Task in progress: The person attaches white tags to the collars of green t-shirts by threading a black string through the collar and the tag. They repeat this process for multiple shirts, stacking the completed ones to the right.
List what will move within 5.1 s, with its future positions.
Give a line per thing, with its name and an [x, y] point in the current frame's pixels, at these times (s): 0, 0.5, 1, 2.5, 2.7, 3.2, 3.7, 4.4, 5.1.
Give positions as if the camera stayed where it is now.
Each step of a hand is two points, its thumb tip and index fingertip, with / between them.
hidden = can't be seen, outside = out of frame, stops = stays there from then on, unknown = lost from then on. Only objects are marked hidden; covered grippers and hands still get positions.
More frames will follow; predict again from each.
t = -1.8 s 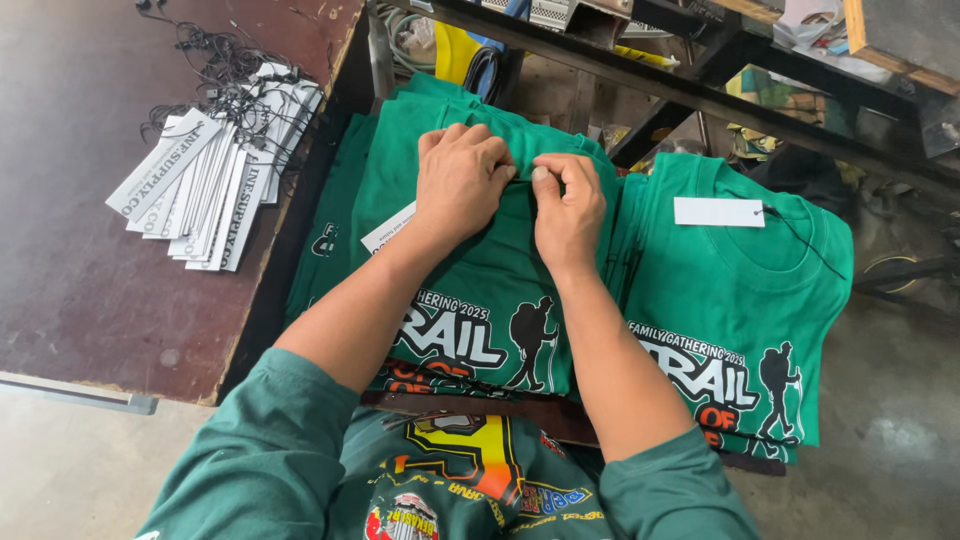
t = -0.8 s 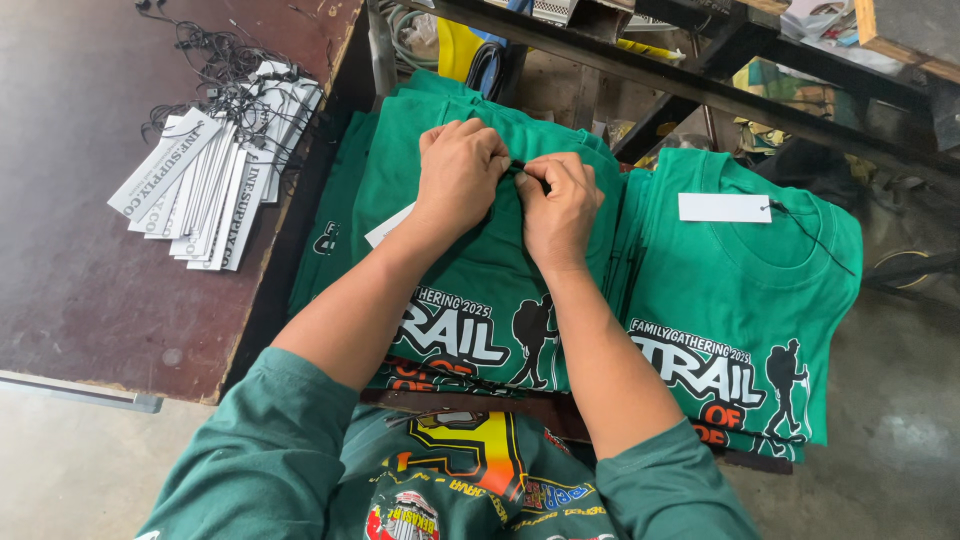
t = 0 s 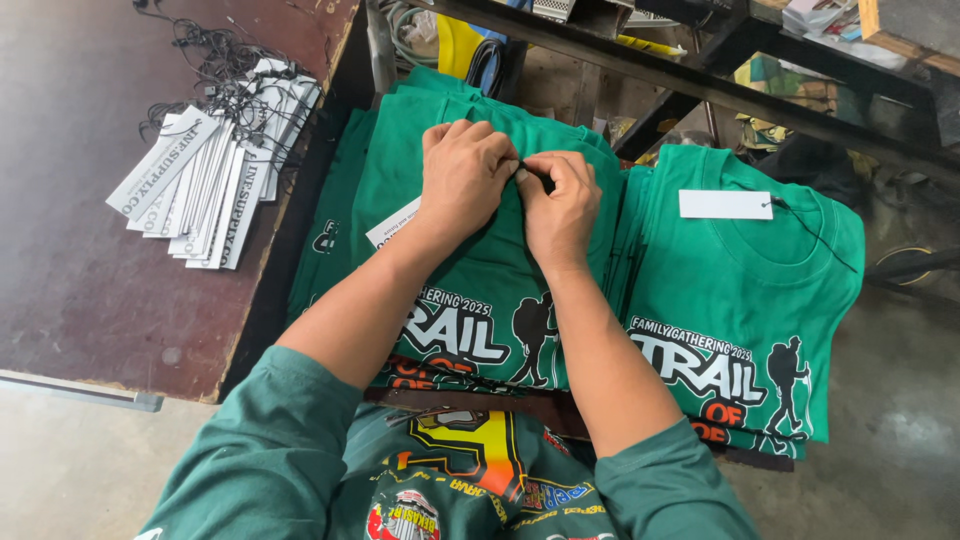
white tag with black string: [394, 224] [392, 225] [378, 230] [531, 225] stops
left hand: [515, 166]/[505, 163] [520, 164]/[509, 161] [509, 132]/[509, 129] [561, 148]/[547, 127] [542, 257]/[540, 244] [550, 377]/[547, 371] [562, 375]/[550, 374] [564, 392]/[566, 375] [585, 372]/[574, 359]
right hand: [521, 174]/[528, 169] [522, 170]/[529, 174] [635, 151]/[631, 147] [666, 192]/[660, 198] [674, 187]/[669, 195] [670, 211]/[659, 201] [648, 242]/[636, 236] [623, 218]/[613, 217] [658, 227]/[644, 228]

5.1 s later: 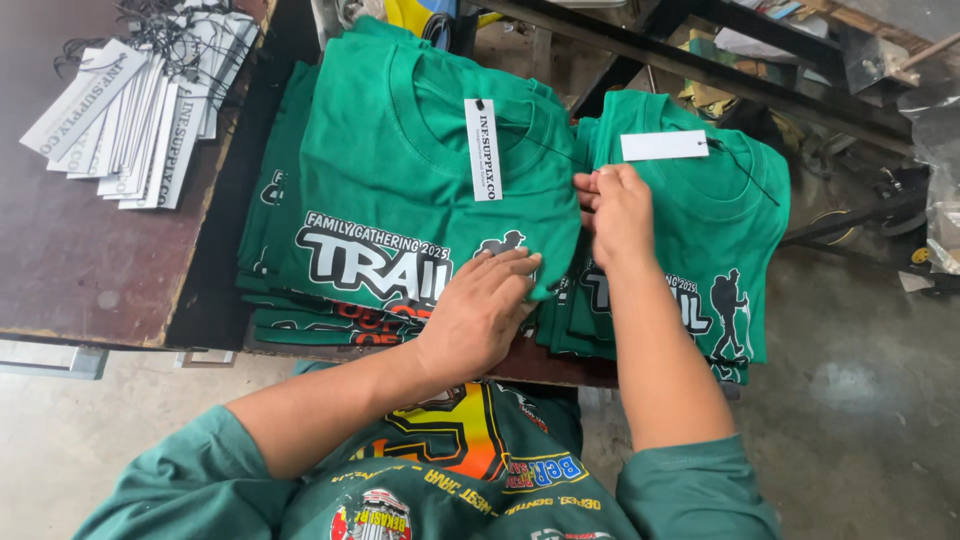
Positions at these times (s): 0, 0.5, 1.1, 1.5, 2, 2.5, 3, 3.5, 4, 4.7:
green printed t-shirt: [435, 183] [440, 178] [428, 180] [442, 178] [567, 161] [689, 232] [679, 241] [669, 229] stops
left hand: [539, 300]/[529, 289] [540, 312]/[532, 298] [466, 312]/[495, 262] [458, 298]/[492, 260] [484, 246]/[509, 214] [645, 312]/[674, 291] [686, 274]/[699, 210] [688, 213]/[671, 137] [684, 316]/[689, 240] [415, 249]/[395, 176]
right hand: [604, 171]/[591, 173] [591, 162]/[586, 163] [570, 153]/[564, 156] [580, 123]/[568, 129] [715, 81]/[706, 81] [789, 196]/[780, 194] [805, 197]/[820, 187] [722, 187]/[739, 152] [724, 192]/[741, 157] [636, 121]/[648, 81]

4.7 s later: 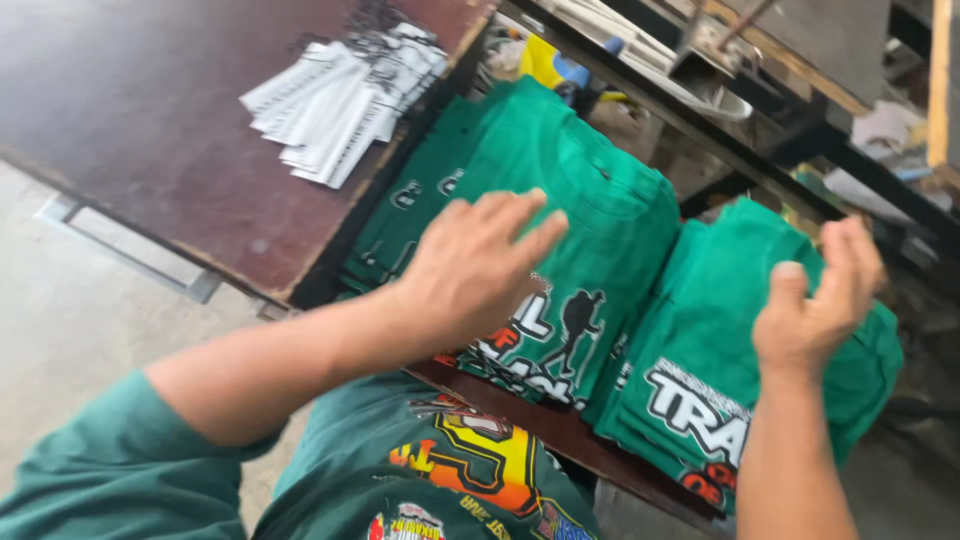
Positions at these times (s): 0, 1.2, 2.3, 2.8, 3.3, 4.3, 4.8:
white tag with black string: hidden [323, 19] [598, 137] [567, 192] [564, 174] [558, 160] [519, 183]
left hand: [541, 288]/[561, 221] [341, 15]/[331, 20] [587, 139]/[588, 143] [569, 179]/[576, 182] [559, 175]/[562, 160] [542, 158]/[552, 137] [642, 203]/[638, 198]
right hand: [800, 261]/[830, 230] [498, 145]/[503, 128] [594, 176]/[594, 167] [622, 222]/[610, 211] [637, 214]/[638, 201] [702, 196]/[699, 191] [663, 182]/[676, 150]

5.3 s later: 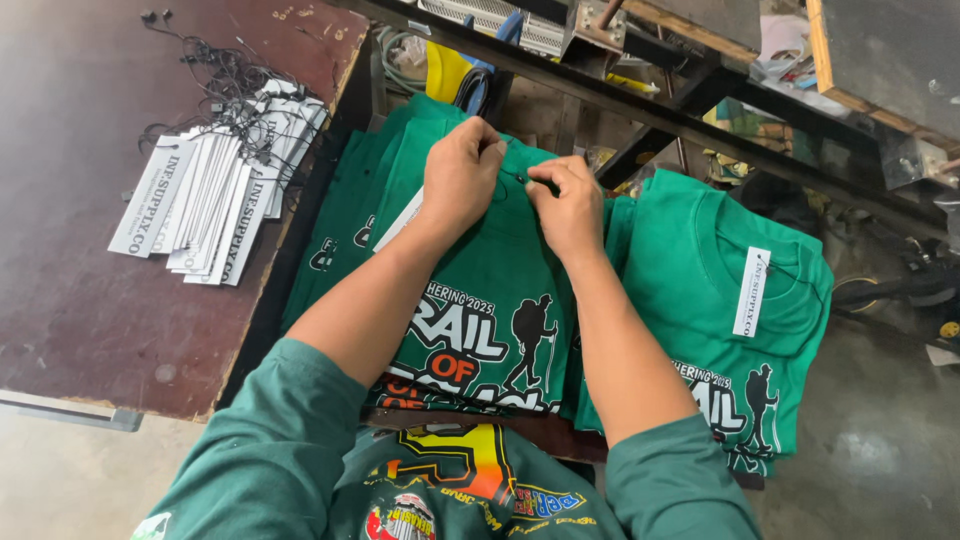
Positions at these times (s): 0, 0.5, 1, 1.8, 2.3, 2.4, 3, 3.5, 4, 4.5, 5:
left hand: [497, 147]/[496, 146] [502, 152]/[496, 151] [509, 175]/[502, 175] [508, 167]/[498, 170] [508, 158]/[508, 158] [507, 158]/[507, 157] [499, 156]/[499, 148] [500, 156]/[497, 155] [507, 157]/[501, 161] [509, 159]/[504, 164] [512, 163]/[505, 168]
right hand: [530, 184]/[531, 174] [518, 177]/[528, 179] [528, 161]/[537, 169] [530, 177]/[534, 179] stops

